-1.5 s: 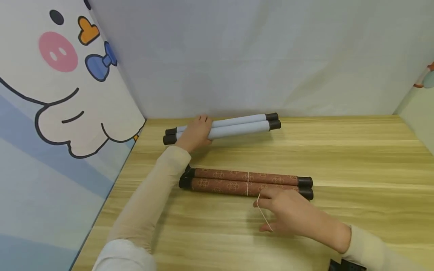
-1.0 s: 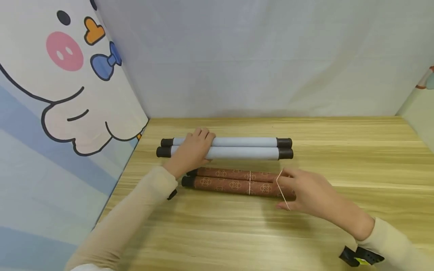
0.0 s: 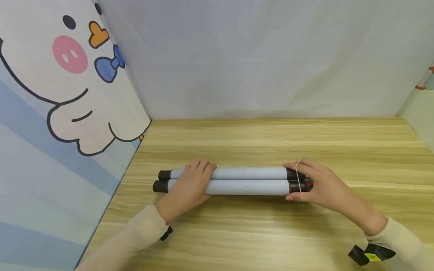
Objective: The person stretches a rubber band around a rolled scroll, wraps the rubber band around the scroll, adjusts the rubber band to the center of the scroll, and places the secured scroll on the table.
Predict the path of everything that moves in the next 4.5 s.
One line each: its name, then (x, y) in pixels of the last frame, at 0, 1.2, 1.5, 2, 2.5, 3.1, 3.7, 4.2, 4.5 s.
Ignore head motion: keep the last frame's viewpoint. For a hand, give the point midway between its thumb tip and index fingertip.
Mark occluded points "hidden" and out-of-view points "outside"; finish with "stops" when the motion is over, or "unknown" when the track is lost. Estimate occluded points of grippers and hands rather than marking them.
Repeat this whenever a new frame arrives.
light blue rolled scroll: (231, 181) (233, 189) (232, 190) (227, 192) (226, 192) (226, 191) (226, 192) (228, 203) (229, 203)
white rubber band: (299, 181) (301, 186) (296, 191) (289, 196) (288, 197) (287, 197) (288, 200) (290, 206) (290, 207)
left hand: (212, 180) (212, 185) (212, 186) (209, 188) (207, 188) (209, 187) (209, 188) (211, 193) (212, 195)
right hand: (278, 179) (287, 174) (286, 173) (292, 174) (290, 178) (284, 193) (281, 194) (283, 184) (284, 184)

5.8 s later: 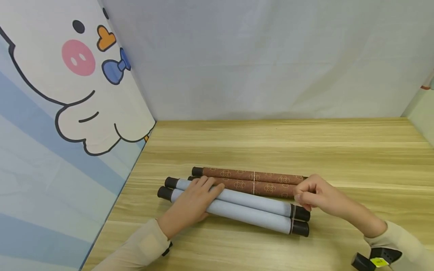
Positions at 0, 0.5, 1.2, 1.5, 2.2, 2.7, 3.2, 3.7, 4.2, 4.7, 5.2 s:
light blue rolled scroll: (233, 206) (234, 206) (231, 201) (227, 198) (214, 182) (225, 192) (228, 202) (227, 204) (225, 198) (227, 203) (230, 205)
white rubber band: (294, 215) (296, 207) (284, 204) (281, 205) (289, 193) (295, 194) (299, 218) (297, 219) (296, 211) (296, 214) (300, 209)
left hand: (215, 195) (215, 195) (214, 195) (212, 193) (199, 180) (205, 186) (209, 194) (208, 192) (206, 190) (207, 194) (210, 195)
right hand: (296, 198) (281, 193) (267, 202) (263, 203) (276, 188) (275, 185) (280, 190) (292, 183) (285, 204) (282, 192) (282, 183)

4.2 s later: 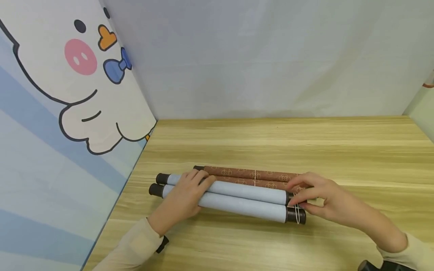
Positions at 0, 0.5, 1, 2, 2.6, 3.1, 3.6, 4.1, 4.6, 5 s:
light blue rolled scroll: (227, 196) (229, 201) (232, 203) (237, 215) (223, 192) (224, 197) (223, 197) (226, 183) (213, 175) (220, 185)
white rubber band: (297, 209) (297, 211) (300, 206) (297, 239) (284, 197) (285, 206) (284, 208) (282, 190) (260, 170) (268, 185)
left hand: (208, 189) (209, 192) (212, 194) (215, 195) (206, 186) (206, 188) (205, 187) (205, 178) (199, 174) (202, 179)
right hand: (287, 202) (283, 190) (282, 181) (275, 186) (285, 195) (278, 201) (276, 204) (273, 211) (266, 228) (269, 191)

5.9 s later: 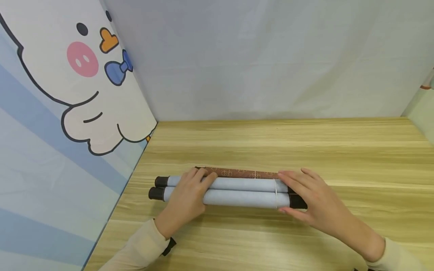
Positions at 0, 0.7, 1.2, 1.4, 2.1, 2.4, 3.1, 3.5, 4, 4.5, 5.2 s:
light blue rolled scroll: (229, 192) (236, 197) (235, 196) (234, 195) (240, 199) (238, 199) (246, 202) (246, 202) (252, 206) (252, 202) (257, 204)
white rubber band: (276, 193) (281, 204) (278, 201) (276, 199) (278, 204) (276, 203) (281, 206) (282, 206) (283, 210) (281, 205) (281, 207)
left hand: (208, 184) (214, 186) (214, 186) (213, 186) (219, 188) (216, 188) (210, 193) (212, 195) (216, 197) (215, 195) (220, 195)
right hand: (272, 187) (263, 198) (264, 196) (268, 195) (262, 199) (266, 199) (270, 201) (270, 202) (263, 203) (270, 200) (268, 202)

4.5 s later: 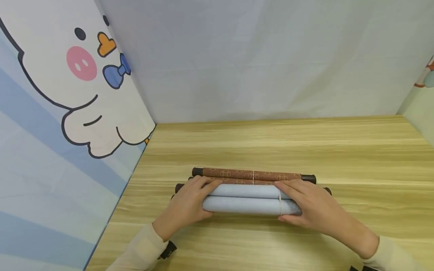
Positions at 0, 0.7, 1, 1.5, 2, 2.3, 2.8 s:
light blue rolled scroll: (252, 199) (257, 201) (256, 201) (261, 202) (261, 201) (257, 200) hidden
white rubber band: (280, 200) (280, 202) (279, 202) (278, 205) (271, 204) (267, 201) hidden
right hand: (269, 196) (268, 199) (269, 197) (264, 200) (256, 198) (260, 197) unknown

